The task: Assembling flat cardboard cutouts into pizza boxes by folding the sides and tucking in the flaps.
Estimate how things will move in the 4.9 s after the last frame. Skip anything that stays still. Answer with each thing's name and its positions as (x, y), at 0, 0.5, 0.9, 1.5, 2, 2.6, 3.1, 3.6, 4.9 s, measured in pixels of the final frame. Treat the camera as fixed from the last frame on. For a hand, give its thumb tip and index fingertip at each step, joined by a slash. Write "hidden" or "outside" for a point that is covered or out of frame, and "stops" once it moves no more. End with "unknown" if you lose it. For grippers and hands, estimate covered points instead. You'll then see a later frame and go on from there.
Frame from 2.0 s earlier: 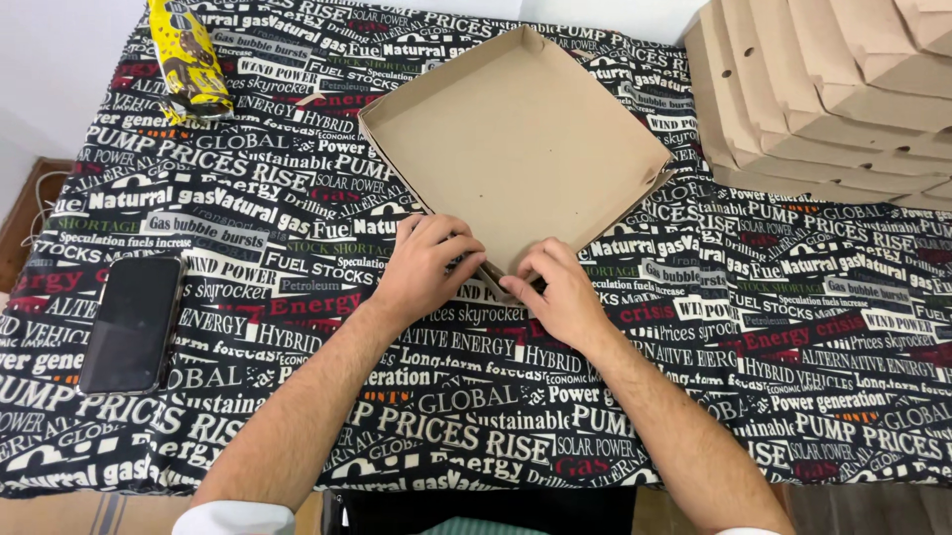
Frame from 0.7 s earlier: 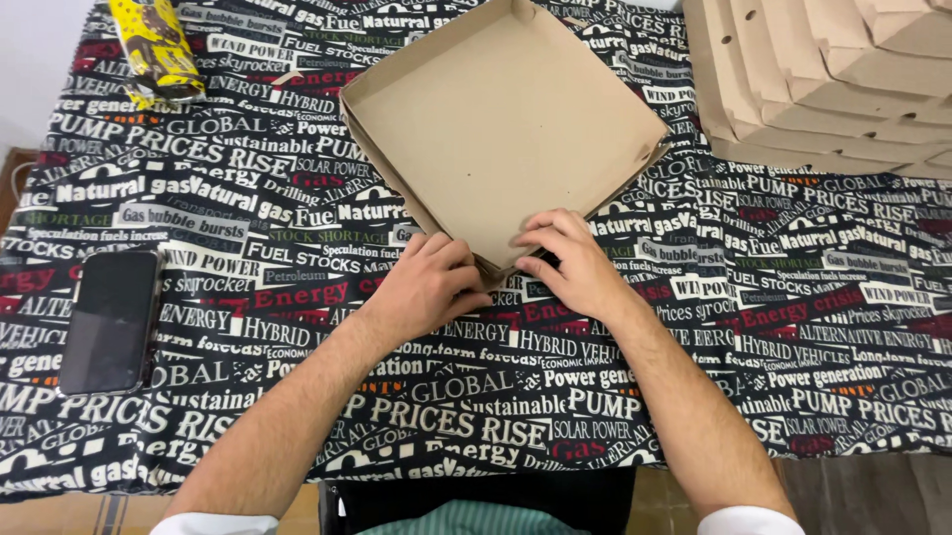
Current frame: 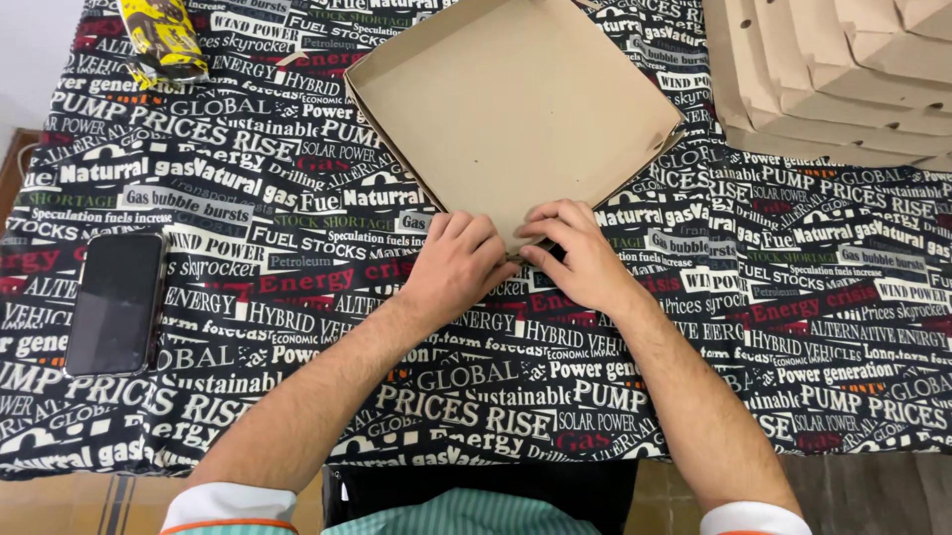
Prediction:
brown cardboard pizza box half with small holes: (513, 116) (511, 119) (512, 121) (509, 118) (512, 116) (519, 119) (636, 69) (626, 79) (530, 119)
brown cardboard pizza box half with notched sides: (513, 123) (511, 126) (511, 128) (509, 126) (512, 123) (495, 142) (474, 169) (440, 134) (520, 133)
left hand: (520, 265)/(489, 261) (520, 255)/(494, 264) (506, 251)/(476, 258) (509, 255)/(486, 257) (515, 265)/(491, 261) (515, 271)/(497, 263) (513, 272)/(503, 259) (510, 274)/(499, 262) (514, 270)/(473, 245)
right hand: (519, 250)/(521, 235) (534, 232)/(519, 233) (528, 244)/(527, 231) (526, 248)/(531, 244) (540, 232)/(536, 231) (614, 207)/(598, 208) (830, 143)/(870, 114) (805, 92)/(801, 82) (696, 153)/(706, 131)

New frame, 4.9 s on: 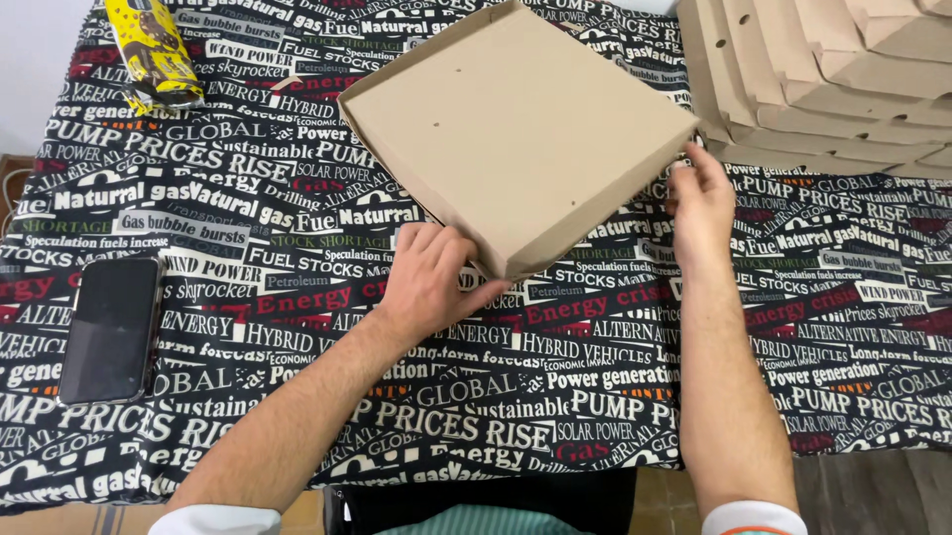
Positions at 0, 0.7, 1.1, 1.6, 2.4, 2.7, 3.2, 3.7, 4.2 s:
brown cardboard pizza box half with small holes: (521, 137) (500, 134) (499, 123) (497, 114) (497, 114) (496, 116) (495, 110) (497, 108) (512, 111)
brown cardboard pizza box half with notched sides: (513, 152) (499, 151) (496, 140) (496, 131) (497, 131) (495, 132) (495, 124) (496, 119) (513, 121)
left hand: (511, 283)/(471, 260) (494, 263)/(477, 236) (481, 244)/(470, 227) (477, 232)/(466, 226) (472, 232)/(463, 229) (490, 253)/(469, 212) (495, 259)/(470, 205) (467, 235)/(461, 197) (464, 236)/(456, 200)
right hand: (681, 166)/(690, 145) (639, 194)/(662, 144) (602, 210)/(598, 203) (496, 261)/(495, 239) (482, 250)/(480, 247) (577, 184)/(570, 177) (631, 166)/(648, 105) (616, 170)/(635, 125) (619, 175)/(647, 134)

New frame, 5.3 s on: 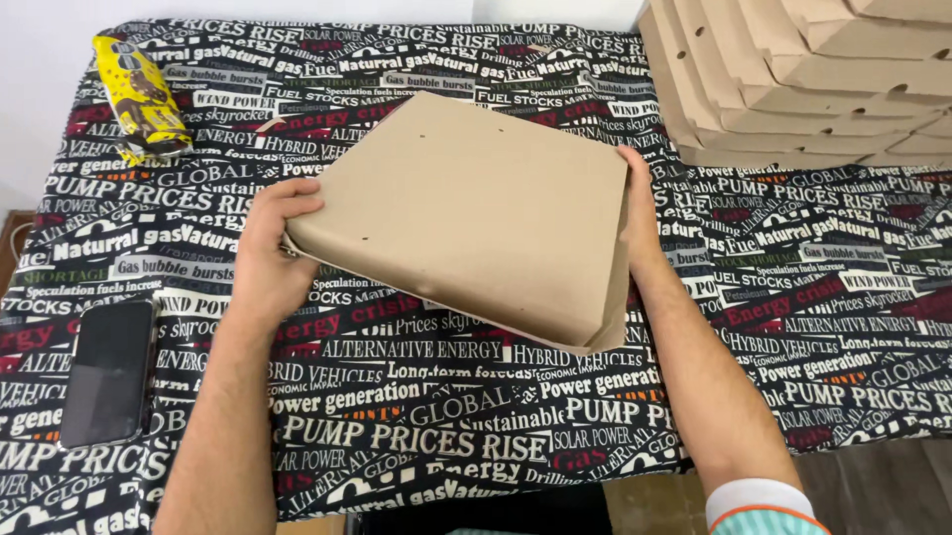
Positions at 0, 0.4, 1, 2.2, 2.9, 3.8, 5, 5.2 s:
brown cardboard pizza box half with small holes: (469, 211) (435, 213) hidden hidden hidden hidden hidden hidden
brown cardboard pizza box half with notched sides: (469, 226) (440, 232) (378, 118) (478, 225) (487, 329) (454, 270) outside outside
left hand: (328, 236)/(319, 206) (299, 227)/(269, 191) (259, 217)/(218, 177) (325, 229)/(330, 227) (344, 225)/(344, 211) (266, 201)/(309, 208) (302, 209)/(348, 223) (303, 212)/(346, 227)
right hand: (577, 214)/(620, 146) (576, 200)/(605, 173) (542, 210)/(546, 208) (619, 174)/(610, 178) (589, 193)/(588, 203) (565, 216)/(540, 208) outside outside

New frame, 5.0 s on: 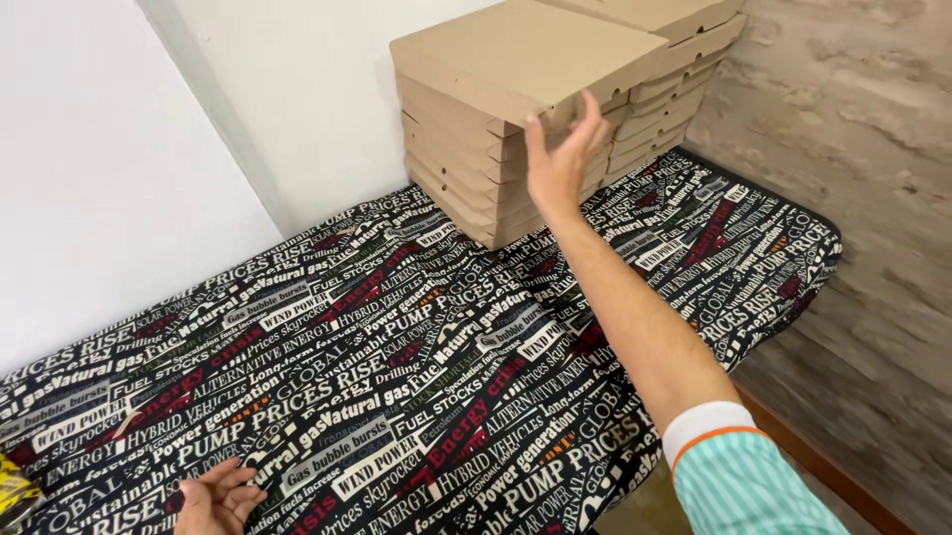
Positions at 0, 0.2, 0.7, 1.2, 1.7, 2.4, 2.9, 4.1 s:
brown cardboard pizza box half with notched sides: (528, 56) (524, 48) (515, 47) (508, 68) stops
left hand: (179, 477)/(236, 460) (184, 479)/(238, 465) (210, 477)/(243, 465) (222, 471)/(247, 462) (229, 470)/(251, 461) (234, 469)/(253, 462) (237, 469)/(251, 462) outside/(249, 509)
right hand: (531, 118)/(587, 91) (512, 103)/(531, 80) (491, 97)/(515, 70) (481, 172)/(512, 117) (476, 209)/(507, 152) (472, 254)/(496, 200) (463, 280)/(477, 256) (426, 432)/(416, 385)

